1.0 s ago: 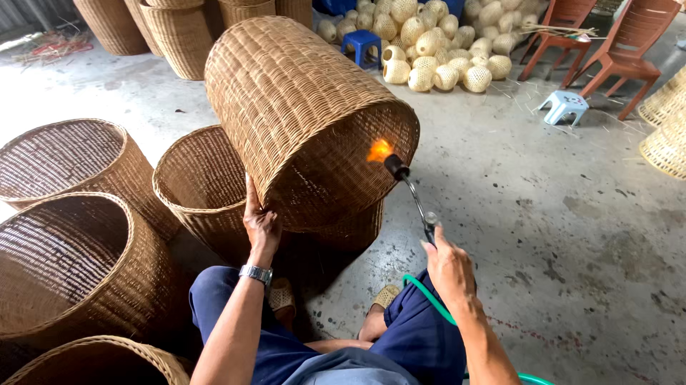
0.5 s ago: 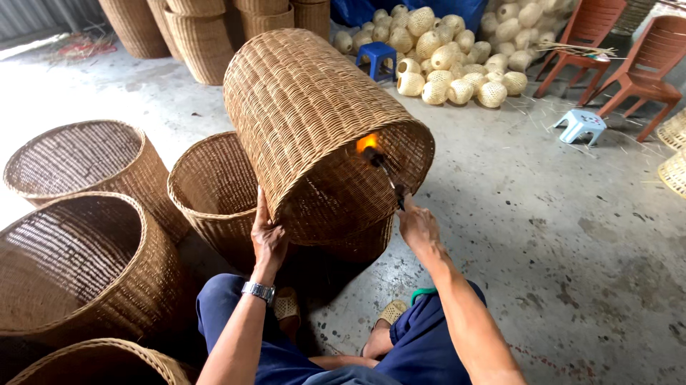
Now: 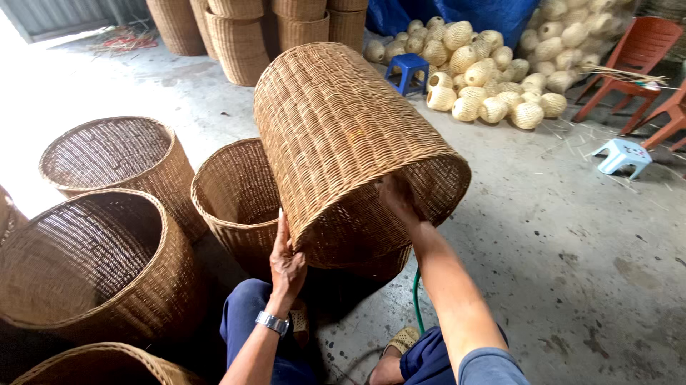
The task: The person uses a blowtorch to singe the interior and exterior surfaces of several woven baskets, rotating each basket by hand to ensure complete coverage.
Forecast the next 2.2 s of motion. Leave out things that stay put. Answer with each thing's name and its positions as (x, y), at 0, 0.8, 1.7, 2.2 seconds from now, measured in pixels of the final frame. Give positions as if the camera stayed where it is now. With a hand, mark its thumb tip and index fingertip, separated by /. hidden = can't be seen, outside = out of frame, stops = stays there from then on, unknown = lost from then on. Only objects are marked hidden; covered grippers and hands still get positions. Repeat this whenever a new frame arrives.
large brown woven basket: (356, 150) (361, 155) (393, 108) (481, 123)
blowtorch with green hose: (446, 219) (507, 245) (632, 278) (667, 311)
left hand: (305, 245)/(282, 212) (298, 215)/(278, 181) (305, 191)/(303, 177) (374, 188)/(374, 180)
right hand: (378, 184)/(387, 175) (491, 302)/(484, 301) (587, 332)/(580, 321) (611, 352)/(602, 343)

